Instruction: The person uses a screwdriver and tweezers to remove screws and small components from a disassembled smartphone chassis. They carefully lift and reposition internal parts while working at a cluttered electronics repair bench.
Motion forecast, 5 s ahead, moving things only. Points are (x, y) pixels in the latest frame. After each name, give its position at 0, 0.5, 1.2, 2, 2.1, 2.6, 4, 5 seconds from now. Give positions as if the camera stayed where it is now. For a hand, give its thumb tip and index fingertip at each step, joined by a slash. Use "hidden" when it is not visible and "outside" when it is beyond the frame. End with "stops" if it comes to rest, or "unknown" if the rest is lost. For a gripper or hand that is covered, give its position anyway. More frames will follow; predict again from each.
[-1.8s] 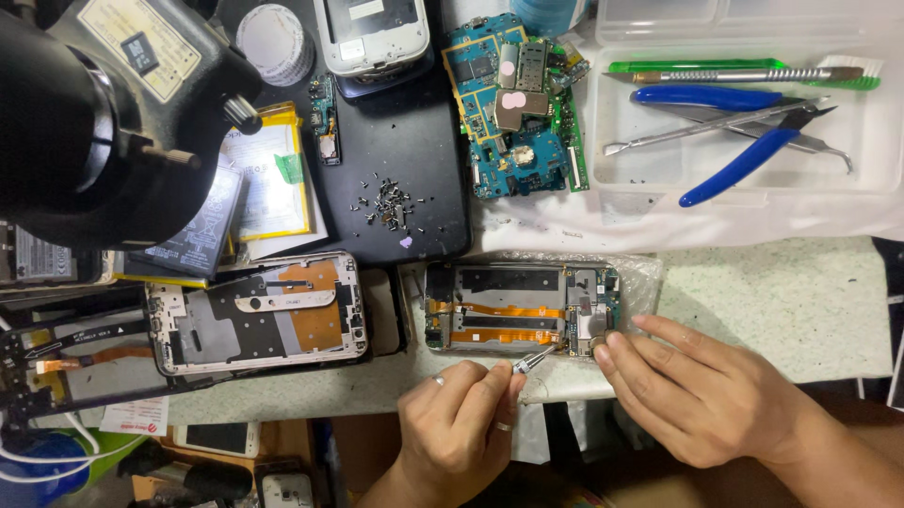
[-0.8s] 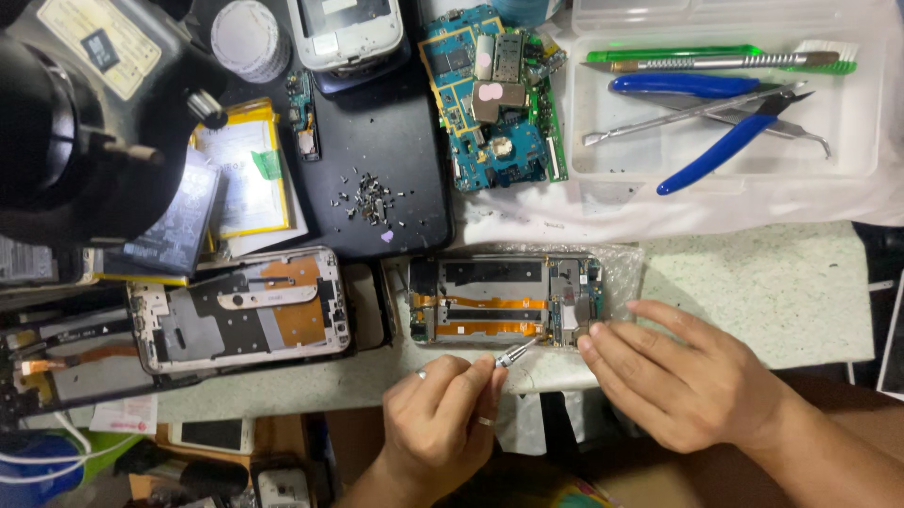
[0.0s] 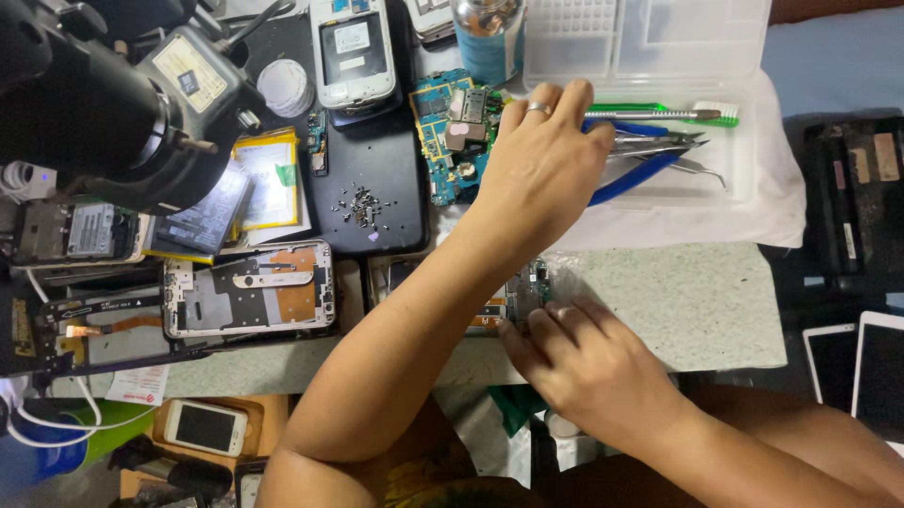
red-handled precision screwdriver: hidden hidden hidden hidden (496, 292) (527, 289) hidden hidden
smartphone chassis with orange flex cables: (492, 303) (488, 297) (486, 300) (488, 311) (500, 321) (379, 282) (486, 318) (488, 316)
left hand: (592, 155)/(593, 144) (591, 125)/(585, 130) (601, 123)/(610, 110) (488, 260)/(502, 254) (497, 269)/(507, 259) (524, 268)/(535, 251) (544, 225)/(553, 193) (456, 280)/(455, 268)

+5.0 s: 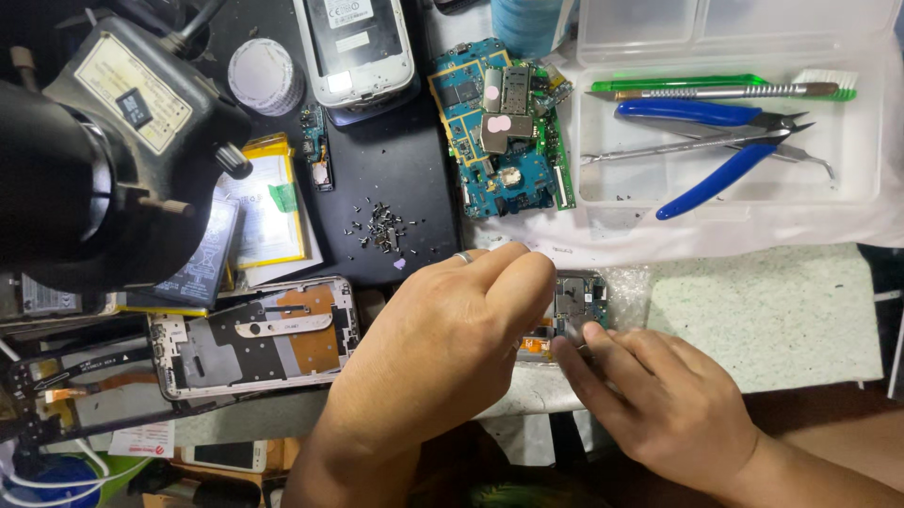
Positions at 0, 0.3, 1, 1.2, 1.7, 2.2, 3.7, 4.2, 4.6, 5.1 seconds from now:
smartphone chassis with orange flex cables: (540, 334) (542, 332) (544, 322) (545, 325) (549, 334) (549, 330) (570, 333) (577, 326) stops
left hand: (518, 318)/(520, 309) (523, 314)/(524, 304) (532, 297)/(529, 293) (526, 303)/(530, 298) (530, 311)/(537, 302) (533, 310)/(538, 301) (532, 365)/(499, 368) (550, 362)/(500, 372) (546, 361)/(503, 367) (543, 365)/(514, 374)
right hand: (603, 380)/(563, 338) (583, 370)/(564, 340) (595, 373)/(574, 341) (597, 371)/(573, 343) (599, 367)/(576, 347) (595, 374)/(578, 350) (585, 342)/(636, 298) (610, 334)/(625, 311) stops

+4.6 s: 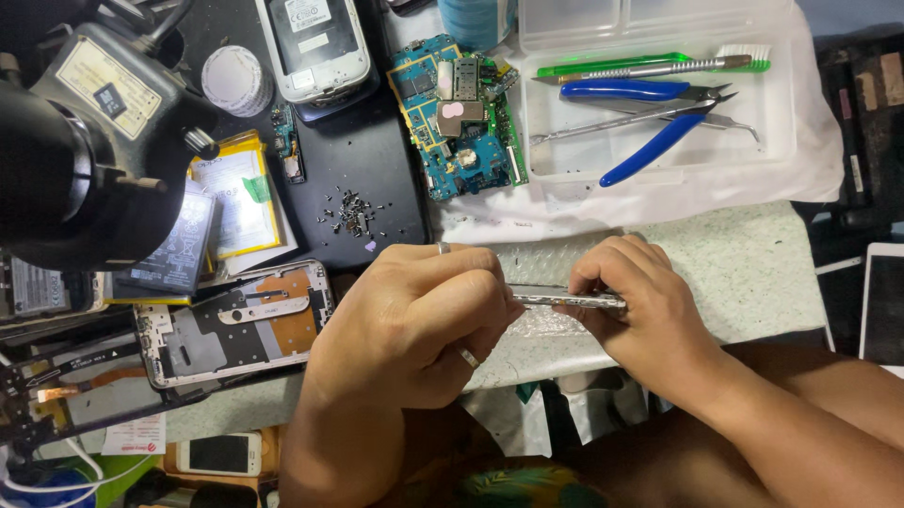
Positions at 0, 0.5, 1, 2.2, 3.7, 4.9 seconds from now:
red-handled precision screwdriver: hidden hidden hidden hidden (584, 304) (438, 201)
smartphone chassis with orange flex cables: (534, 295) (537, 293) (570, 269) (558, 227) (530, 286) (515, 328)
small shielded phone motherboard: hidden hidden (639, 225) (591, 143) (667, 130) (689, 182)
left hand: (500, 324)/(456, 328) (495, 326)/(465, 332) (533, 248)/(524, 208) (571, 226)/(546, 234) (548, 297)/(502, 272) (493, 189)/(497, 206)
right hand: (571, 309)/(581, 285) (568, 308)/(581, 284) (641, 247)/(625, 223) (614, 190)/(642, 103) (686, 180)/(713, 96) (685, 223)/(707, 147)

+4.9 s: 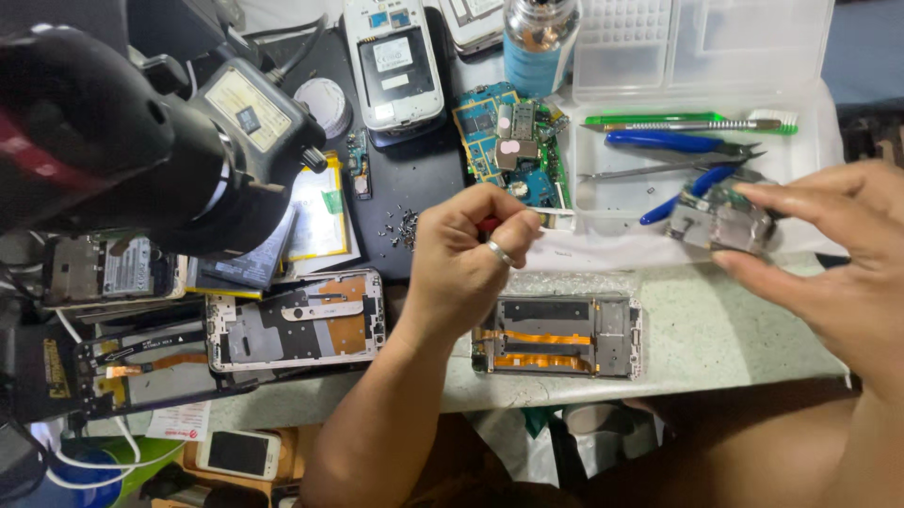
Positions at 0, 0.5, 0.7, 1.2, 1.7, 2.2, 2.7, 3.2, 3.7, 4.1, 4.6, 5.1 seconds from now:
red-handled precision screwdriver: (489, 226) (500, 232) (498, 230) hidden hidden hidden hidden hidden hidden hidden hidden (533, 328)
small shielded phone motherboard: (722, 220) (555, 316) (589, 304) stops
SIM card tray: (554, 212) (567, 222) (569, 213) (622, 249) (619, 242) (617, 244) (617, 246) (614, 241) (614, 242) (614, 244) (643, 252) (633, 267)
black microSD card: hidden (558, 222) (558, 214) (620, 251) (612, 245) (613, 247) (611, 247) (608, 243) (608, 243) (609, 245) (586, 235) (601, 236)
left hand: (539, 219)/(540, 235) (541, 223)/(546, 235) (546, 220)/(547, 229) (590, 268)/(612, 233) (598, 266)/(600, 228) (599, 268)/(599, 232) (598, 267)/(598, 234) (593, 260)/(591, 231) (590, 262)/(591, 233) (594, 266)/(595, 237) (577, 245)/(570, 242) (584, 241)/(579, 246)
right hand: (705, 261)/(726, 198) (589, 352)/(577, 288) (605, 309)/(598, 258) (648, 248)/(640, 229) (645, 244)/(633, 217) (645, 243)/(632, 223) (643, 243)/(632, 224) (636, 241)/(630, 225) (632, 243)/(629, 227) (631, 245)/(628, 227) (652, 234)/(640, 217) (628, 233)/(617, 227)

